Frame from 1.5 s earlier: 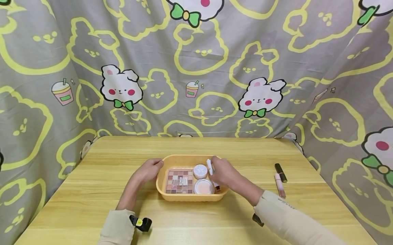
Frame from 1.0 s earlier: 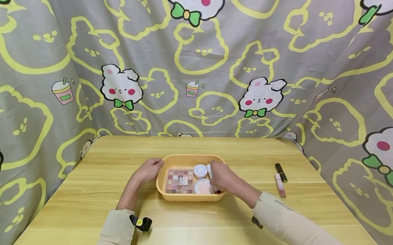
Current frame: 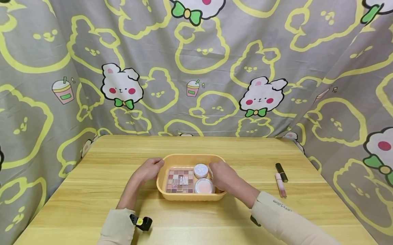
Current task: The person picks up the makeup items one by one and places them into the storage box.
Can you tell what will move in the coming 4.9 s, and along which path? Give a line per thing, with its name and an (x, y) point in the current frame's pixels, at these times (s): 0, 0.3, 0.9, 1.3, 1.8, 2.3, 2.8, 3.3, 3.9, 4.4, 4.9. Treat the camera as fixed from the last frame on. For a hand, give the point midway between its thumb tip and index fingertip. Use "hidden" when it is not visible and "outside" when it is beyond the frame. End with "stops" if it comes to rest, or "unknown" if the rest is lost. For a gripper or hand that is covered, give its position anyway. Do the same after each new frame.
right hand: (215, 178) (216, 178) (216, 178) (214, 178) (216, 180) (216, 178) (224, 157) (248, 154) (268, 163) (278, 175) (280, 178)

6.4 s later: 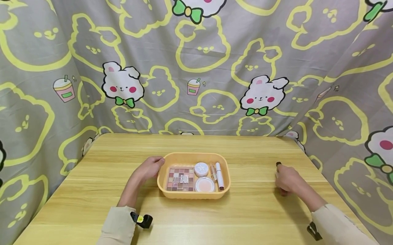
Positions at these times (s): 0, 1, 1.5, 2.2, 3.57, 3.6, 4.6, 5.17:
pink lip gloss tube: (281, 184) (274, 177) (259, 167) (242, 163) (212, 171) (212, 171) (208, 181) (202, 181)
right hand: (279, 177) (275, 171) (257, 163) (239, 158) (210, 169) (210, 169) (207, 180) (200, 179)

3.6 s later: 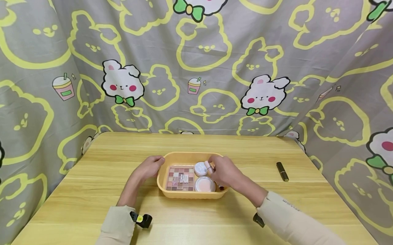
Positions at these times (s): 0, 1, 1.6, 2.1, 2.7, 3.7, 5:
pink lip gloss tube: (212, 171) (208, 181) (202, 181) (198, 179) stops
right hand: (210, 169) (207, 180) (200, 179) (197, 178) (198, 177) (219, 164) (269, 158)

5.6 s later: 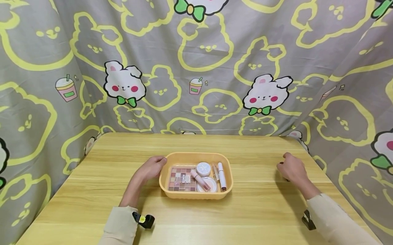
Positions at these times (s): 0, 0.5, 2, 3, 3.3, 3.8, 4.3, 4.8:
black lipstick: (285, 172) (285, 171) (285, 170) (279, 168) (275, 166) (267, 161) (256, 156) (246, 153)
right hand: (285, 161) (288, 167) (289, 172) (280, 168) (276, 166) (268, 161) (255, 156) (245, 153)

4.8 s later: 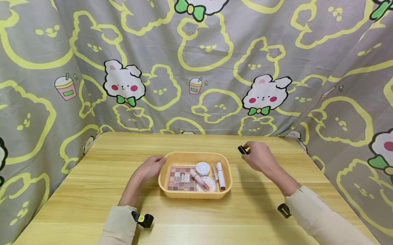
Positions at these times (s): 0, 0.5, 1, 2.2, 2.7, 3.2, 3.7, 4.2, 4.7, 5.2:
black lipstick: (246, 153) (234, 154) (222, 158) (199, 177) (197, 180) (198, 179) (197, 180) (196, 183) stops
right hand: (244, 153) (232, 153) (220, 159) (197, 179) (197, 183) stops

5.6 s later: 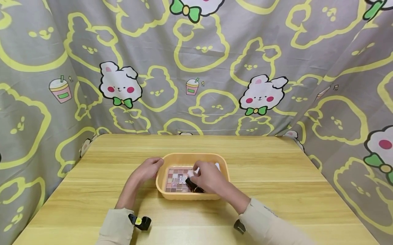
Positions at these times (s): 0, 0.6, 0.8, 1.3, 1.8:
right hand: (193, 176) (220, 151) (229, 150) (226, 159) (224, 163)

